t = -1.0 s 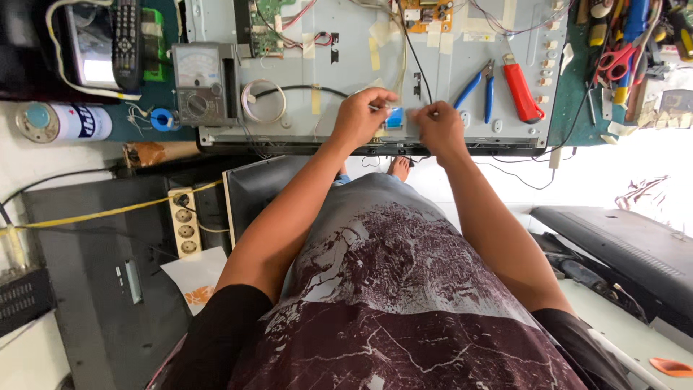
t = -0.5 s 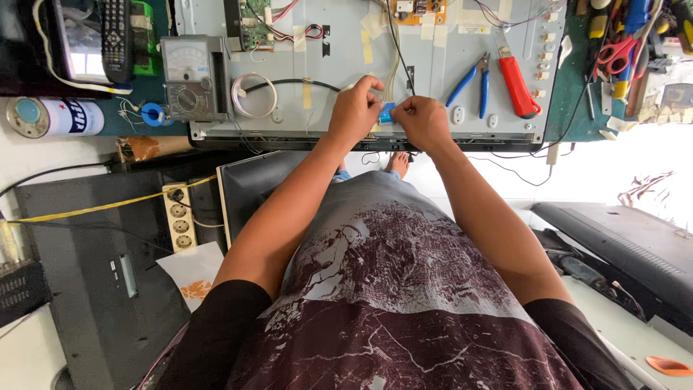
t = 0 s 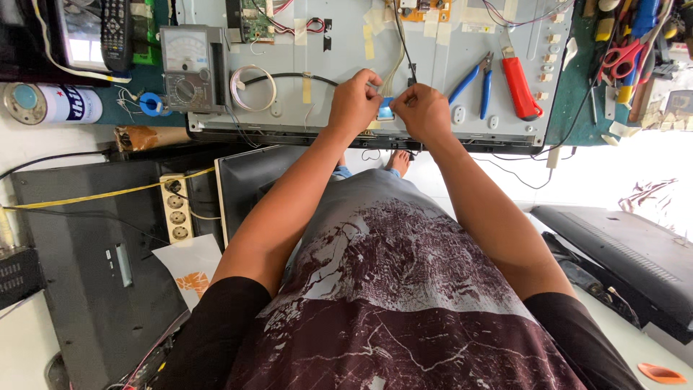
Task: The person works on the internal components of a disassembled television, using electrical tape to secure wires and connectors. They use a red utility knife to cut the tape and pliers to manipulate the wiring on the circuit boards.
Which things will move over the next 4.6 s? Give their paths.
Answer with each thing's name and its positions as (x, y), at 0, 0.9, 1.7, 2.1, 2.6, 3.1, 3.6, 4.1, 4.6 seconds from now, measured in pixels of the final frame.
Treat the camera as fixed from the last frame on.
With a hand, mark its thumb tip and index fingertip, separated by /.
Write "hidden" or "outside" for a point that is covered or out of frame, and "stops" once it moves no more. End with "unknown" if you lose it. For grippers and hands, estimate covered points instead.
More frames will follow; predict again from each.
roll of masking tape: (252, 89) (252, 89) (251, 92) (360, 129) (413, 174) (433, 173) (391, 189) (389, 180) (395, 150)
red utility knife: (519, 87) (519, 87) (519, 87) (519, 87) (519, 87) (519, 87) (514, 78) (467, 166) (444, 152)
left hand: (378, 97)/(378, 85) (377, 100)/(379, 84) (272, 105)/(267, 99) (357, 160)/(356, 150) (418, 198)/(401, 165) (430, 178)/(432, 172) (397, 191)/(386, 158) (394, 175)/(382, 146) (405, 155)/(403, 121)
right hand: (395, 104)/(399, 105) (391, 100)/(400, 91) (391, 100)/(391, 82) (396, 158)/(403, 102) (419, 171)/(424, 169) (442, 156)/(447, 156) (507, 95)/(531, 69) (461, 170)/(463, 149) (433, 158)/(433, 139)

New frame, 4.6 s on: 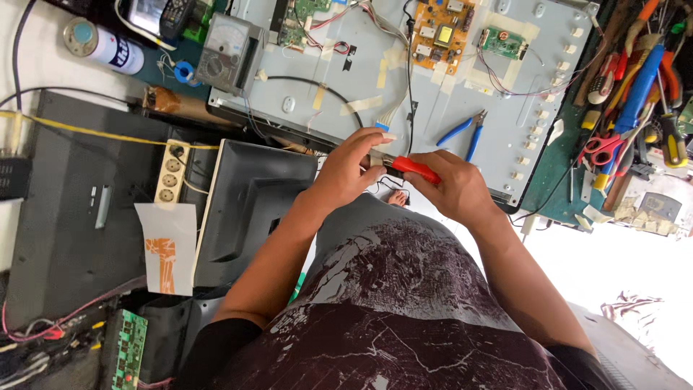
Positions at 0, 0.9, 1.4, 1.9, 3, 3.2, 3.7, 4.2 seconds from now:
roll of masking tape: (374, 157) (264, 86) stops
red utility knife: (415, 169) (499, 136) stops
cut piece of masking tape: hidden (358, 115) (407, 116) (423, 114) (408, 107) (402, 112) (389, 122) (384, 124)
left hand: (384, 168)/(388, 136) (363, 146)/(358, 101) (366, 137)/(380, 97) (399, 95)/(389, 88) (384, 99)/(381, 94) (383, 93)/(380, 91) (386, 84)/(385, 92) (386, 93)/(383, 90)
right hand: (406, 175)/(410, 158) (437, 134)/(457, 117) (411, 116)/(412, 120) (420, 118)/(429, 116) (406, 117)/(419, 111) (400, 118)/(412, 114) (398, 123)/(401, 132) (392, 125)/(396, 133)

